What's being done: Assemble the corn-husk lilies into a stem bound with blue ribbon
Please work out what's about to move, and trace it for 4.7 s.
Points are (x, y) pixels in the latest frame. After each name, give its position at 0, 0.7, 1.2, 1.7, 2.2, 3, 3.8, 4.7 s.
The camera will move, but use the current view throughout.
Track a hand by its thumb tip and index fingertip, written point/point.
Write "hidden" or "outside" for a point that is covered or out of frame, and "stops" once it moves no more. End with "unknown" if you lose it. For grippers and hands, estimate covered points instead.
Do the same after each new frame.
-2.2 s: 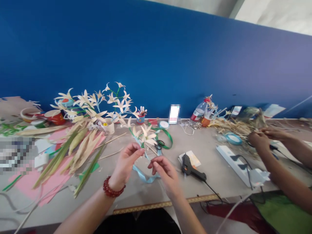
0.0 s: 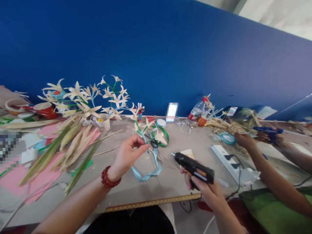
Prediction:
black hot glue gun: (194, 169) (173, 169) (170, 169) (167, 172) (166, 175) (171, 178) (171, 180) (174, 181)
light blue ribbon: (147, 175) (144, 172) (141, 171) (139, 171) (140, 172) (141, 171) (143, 171) (144, 172)
right hand: (192, 174)/(184, 170) (174, 176)/(169, 169) (171, 175)/(168, 169) (171, 178)/(167, 170) (173, 177)/(167, 169) (176, 180)/(171, 171) (176, 184)/(170, 174) (178, 183)/(170, 173)

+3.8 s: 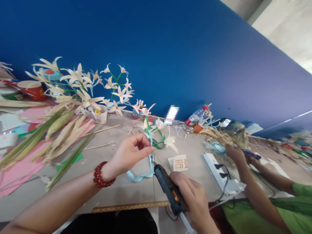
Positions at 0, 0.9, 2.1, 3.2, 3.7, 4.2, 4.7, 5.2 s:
corn-husk lily sprig: (151, 132) (152, 133) (151, 134) (151, 134) (151, 134) (146, 135) (139, 136) (140, 140)
black hot glue gun: (170, 189) (175, 190) (174, 191) (174, 189) (175, 180) (171, 171) (184, 184) (184, 184)
light blue ribbon: (142, 177) (144, 178) (144, 177) (143, 177) (144, 178) (142, 179) (139, 181) (138, 182)
left hand: (155, 148)/(148, 150) (155, 148)/(149, 149) (156, 147)/(148, 149) (155, 147)/(148, 149) (154, 147)/(147, 149) (150, 147)/(143, 148) (144, 148)/(138, 150) (145, 152)/(138, 155)
right hand: (174, 192)/(169, 182) (176, 192)/(170, 181) (175, 190)/(170, 185) (175, 188)/(170, 185) (175, 184)/(173, 174) (175, 177)/(174, 169) (151, 171)/(156, 160) (150, 174)/(149, 166)

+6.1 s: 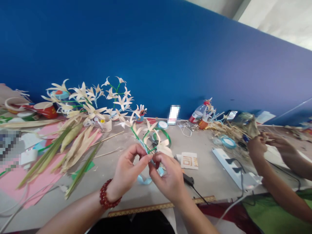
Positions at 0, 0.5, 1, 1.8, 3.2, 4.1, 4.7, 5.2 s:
corn-husk lily sprig: (145, 142) (146, 142) (146, 141) (146, 142) (147, 142) (144, 141) (137, 138) (134, 136)
left hand: (149, 155)/(145, 157) (149, 155)/(145, 157) (151, 155)/(146, 158) (149, 153)/(145, 156) (149, 152)/(144, 155) (147, 151)/(144, 151) (138, 146)/(135, 146) (134, 147)/(133, 147)
right hand: (153, 164)/(154, 168) (155, 163)/(155, 168) (156, 163)/(156, 167) (151, 167)/(154, 162) (162, 163)/(156, 165) (156, 163)/(154, 168) (174, 151)/(174, 155) (185, 147)/(182, 154)

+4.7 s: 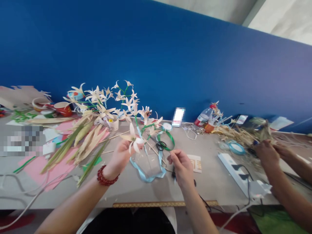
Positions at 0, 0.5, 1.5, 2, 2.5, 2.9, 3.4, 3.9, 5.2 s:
corn-husk lily sprig: (142, 136) (139, 134) (136, 128) (139, 131) (140, 135) (142, 133) (147, 133) (148, 131) (153, 135)
light blue ribbon: (148, 179) (146, 179) (147, 174) (147, 171) (147, 170) (148, 169) (149, 169) stops
left hand: (142, 144)/(140, 143) (139, 145)/(138, 144) (136, 139)/(136, 139) (139, 142)/(137, 142) (140, 143)/(138, 145) (142, 143)/(139, 144) (146, 140)/(146, 141) (144, 136)/(143, 135) (150, 140)/(149, 142)
right hand: (176, 151)/(176, 155) (187, 148)/(184, 155) (166, 144)/(168, 151) (160, 142)/(159, 143) (158, 141)/(156, 142) (161, 139)/(165, 125) (151, 136)/(159, 124) (167, 140)/(169, 120) (163, 136)/(159, 139)

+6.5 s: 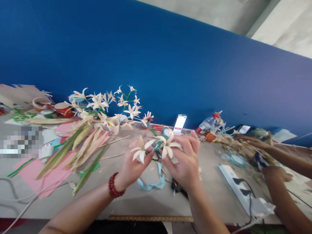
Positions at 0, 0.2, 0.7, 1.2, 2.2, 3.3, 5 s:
corn-husk lily sprig: (156, 148) (156, 148) (155, 149) (154, 147) (154, 146) (162, 161) (161, 154)
left hand: (153, 153)/(152, 154) (152, 152)/(153, 151) (153, 152)/(152, 153) (153, 150)/(152, 152) (152, 148)/(151, 148) (158, 159)/(159, 159) (159, 156)/(157, 157)

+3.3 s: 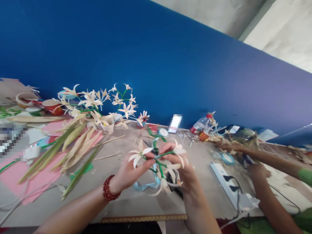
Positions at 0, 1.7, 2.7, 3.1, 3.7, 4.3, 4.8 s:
corn-husk lily sprig: (157, 161) (157, 154) (154, 151) (155, 151) (148, 157) (150, 162) (150, 162)
black hot glue gun: (177, 187) (177, 187) (177, 187) (177, 187) (177, 187) (180, 178) (195, 170)
left hand: (153, 160)/(154, 159) (154, 156)/(152, 158) (152, 155)/(151, 160) (153, 155)/(152, 156) (148, 152)/(146, 151) (147, 159)/(146, 157) (146, 159)/(147, 159)

